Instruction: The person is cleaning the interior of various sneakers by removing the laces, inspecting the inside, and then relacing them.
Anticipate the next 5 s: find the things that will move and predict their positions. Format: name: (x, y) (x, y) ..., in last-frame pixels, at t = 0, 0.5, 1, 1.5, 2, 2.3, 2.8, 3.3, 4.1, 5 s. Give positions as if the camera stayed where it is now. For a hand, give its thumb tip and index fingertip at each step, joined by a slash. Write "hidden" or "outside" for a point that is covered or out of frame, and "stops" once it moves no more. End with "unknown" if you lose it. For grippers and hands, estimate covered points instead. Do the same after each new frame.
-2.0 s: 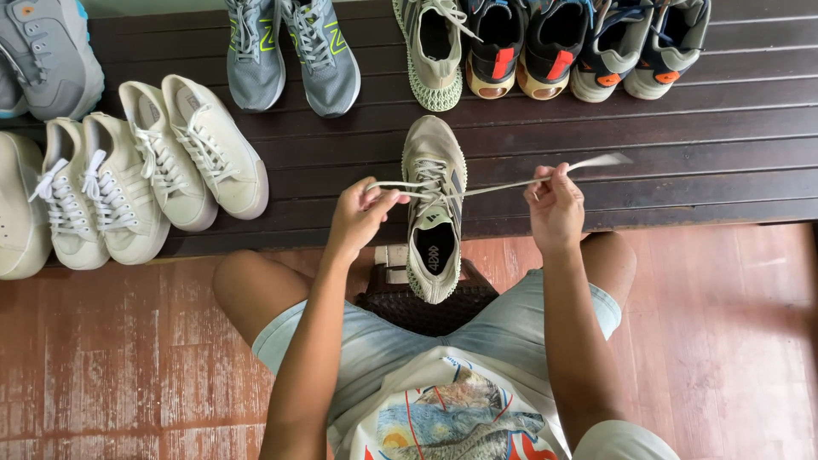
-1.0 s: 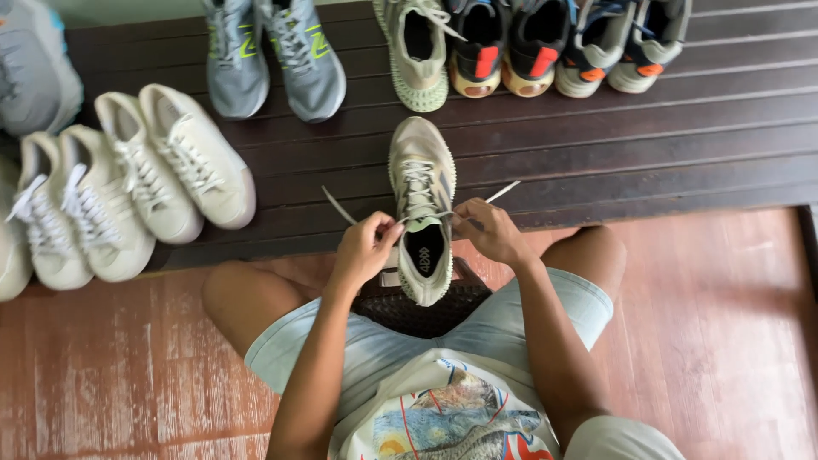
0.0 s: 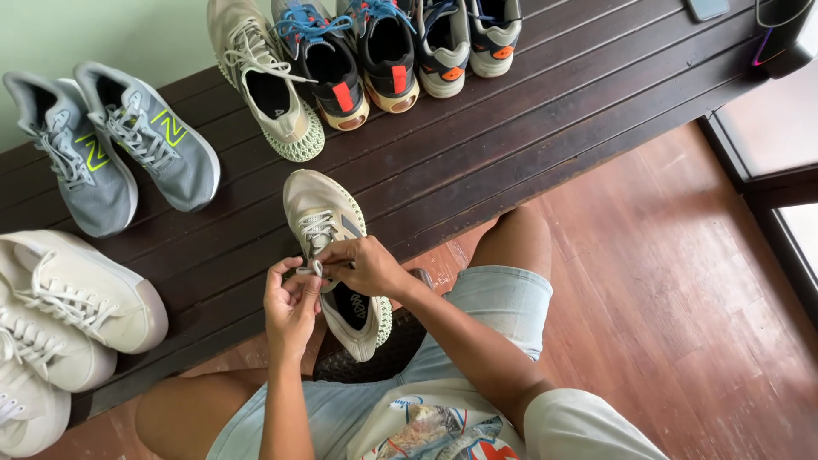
beige sneaker with green lattice sole: (337, 262) (338, 259) (342, 255) (345, 238) (340, 250) (344, 248) (339, 262) (326, 272) (334, 268) (194, 125)
left hand: (317, 277)/(304, 263) (308, 271)/(305, 276) (287, 271)/(292, 281) (283, 275)/(298, 298) (239, 299)/(254, 320) (251, 281)/(271, 292) (260, 283)/(252, 306) (257, 293)/(260, 283) (282, 294)/(280, 286) (280, 278)/(270, 280)
right hand: (318, 270)/(312, 264) (324, 276)/(303, 260) (329, 283)/(324, 273) (324, 272)/(323, 275) (353, 270)/(372, 272) (357, 261)/(374, 263) (367, 276)/(387, 279) (381, 303)/(371, 268) (400, 337)/(378, 322) (253, 194)/(234, 172)

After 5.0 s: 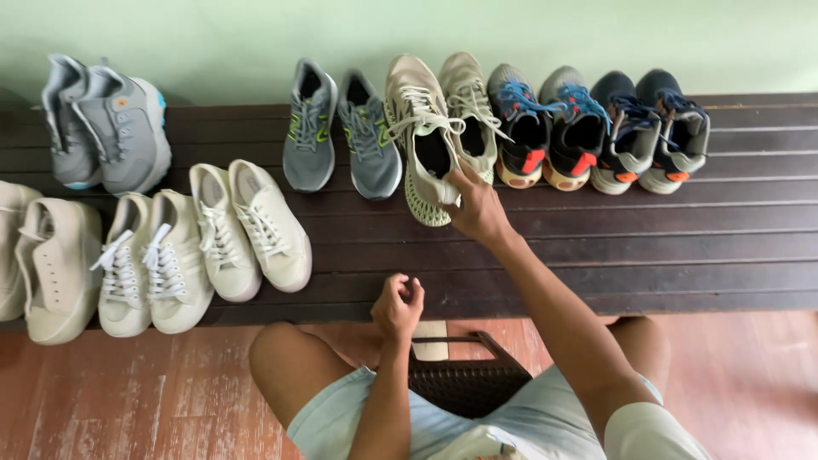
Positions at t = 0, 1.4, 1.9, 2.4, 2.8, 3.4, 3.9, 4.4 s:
beige sneaker with green lattice sole: (424, 138) (402, 131) stops
blue-grey New Balance sneaker: (368, 137) (345, 143) (396, 217) (359, 178) (354, 153) (351, 156) (295, 126) (283, 125)
blue-grey New Balance sneaker: (308, 126) (308, 126) (308, 126) (308, 126) (308, 126) (303, 132) (299, 65) (339, 166)
left hand: (413, 281)/(406, 279) (408, 278)/(402, 298) (411, 286)/(381, 265) (355, 282)/(354, 281) (357, 281)/(357, 283) (355, 278)/(357, 281) stops
right hand: (440, 205)/(441, 183) (313, 128)/(324, 105) (425, 227)/(432, 206) (358, 164)/(332, 139) (351, 128)/(331, 107) (321, 98)/(307, 98) (318, 74)/(309, 65) (291, 153)/(336, 138)

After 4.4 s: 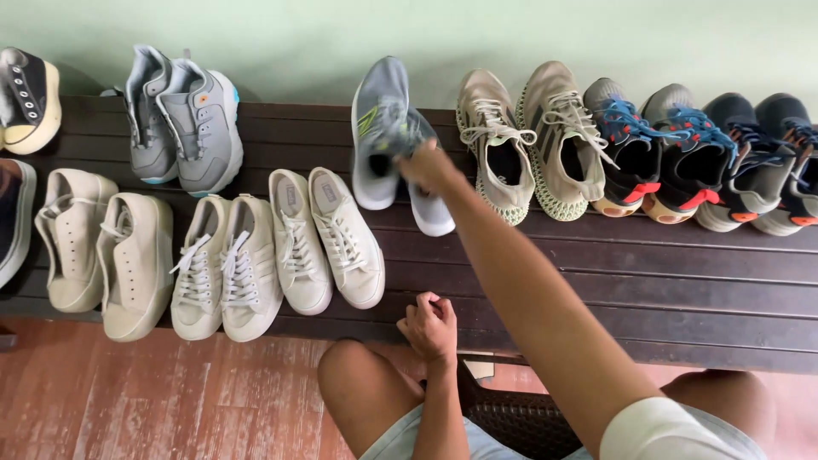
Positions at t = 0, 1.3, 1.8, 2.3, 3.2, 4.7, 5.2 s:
blue-grey New Balance sneaker: (378, 133) (392, 143) stops
blue-grey New Balance sneaker: (428, 179) (448, 147) stops
grey hiking shoe with turquoise accents: (204, 128) (204, 128) (209, 113) (216, 132) (553, 339) (568, 358) (554, 343)
grey hiking shoe with turquoise accents: (151, 115) (151, 115) (145, 116) (154, 106) (619, 259) (619, 302) (619, 302)
left hand: (435, 301)/(437, 302) (438, 302)/(439, 305) (200, 90)/(173, 72) (180, 114)/(181, 106) (540, 276)/(554, 288) (566, 394)/(560, 331) (549, 384)/(564, 365)
right hand: (386, 164)/(428, 149) (386, 207)/(378, 182) (411, 242)/(415, 240) (408, 243)/(415, 242) (736, 304)/(717, 285) (632, 411)/(629, 400) (562, 403)/(559, 411)

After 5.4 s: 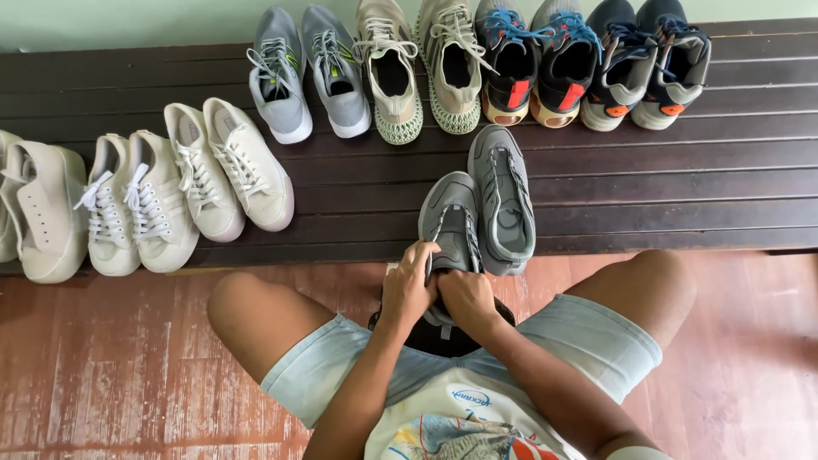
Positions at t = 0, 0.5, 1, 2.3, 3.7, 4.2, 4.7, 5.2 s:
grey hiking shoe with turquoise accents: (447, 240) (445, 265) (446, 268) stops
grey shoelace: hidden (450, 312) (485, 271) (410, 255) (343, 228) (339, 232) stops
left hand: (430, 277)/(438, 254) (425, 314)/(441, 276) (416, 302)/(401, 319) (436, 266)/(434, 266) (446, 256)/(441, 256) (437, 249)/(435, 250) stops
right hand: (456, 290)/(454, 299) (450, 324)/(447, 333) (589, 232)/(574, 249) (412, 283)/(407, 314) (458, 256)/(448, 246) (451, 246)/(449, 227) stops

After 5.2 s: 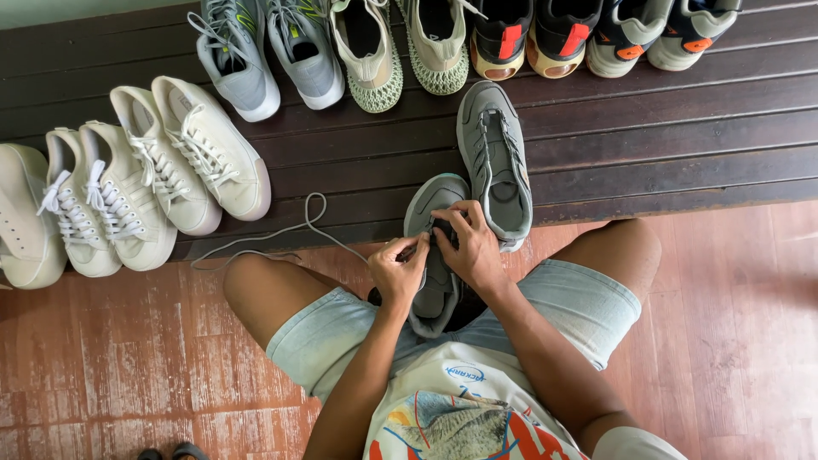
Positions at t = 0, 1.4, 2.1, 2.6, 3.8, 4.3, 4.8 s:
left hand: (424, 236)/(424, 237) (424, 229)/(424, 231) (437, 232)/(424, 223) (433, 215)/(440, 217) (436, 218)/(436, 208) (435, 228)/(434, 217) (453, 216)/(457, 217)
right hand: (437, 230)/(434, 214) (431, 214)/(429, 207) (442, 216)/(436, 214) (448, 218)/(450, 212) (450, 220)/(455, 215) (457, 220)/(456, 217) (464, 221)/(471, 218)

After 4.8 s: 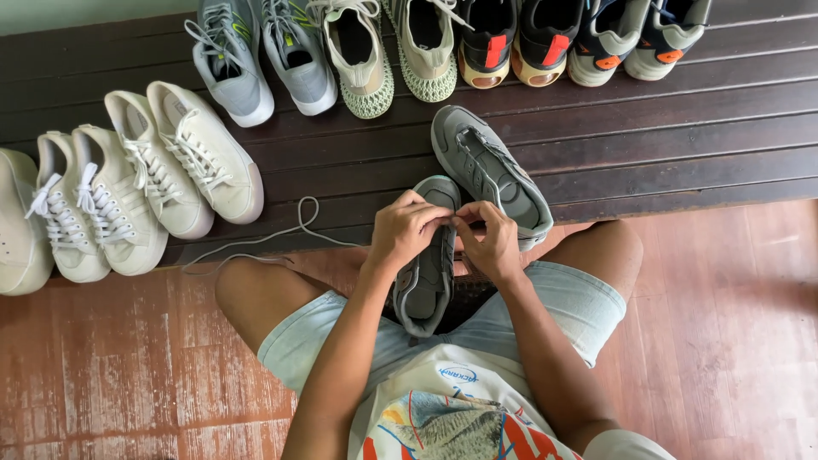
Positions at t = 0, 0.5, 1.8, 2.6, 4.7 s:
grey hiking shoe with turquoise accents: (426, 257) (431, 253) (432, 253) (418, 253) (412, 268)
grey shoelace: (304, 229) (306, 226) (306, 226) (361, 220) (393, 233)
left hand: (444, 215)/(448, 216) (434, 206)/(436, 218) (432, 225)/(449, 206) (423, 217)/(442, 207) (50, 172)/(26, 142)
right hand: (455, 220)/(461, 217) (449, 232)/(459, 219) (443, 229)/(457, 233) (571, 270)/(578, 277) (668, 256)/(673, 250)

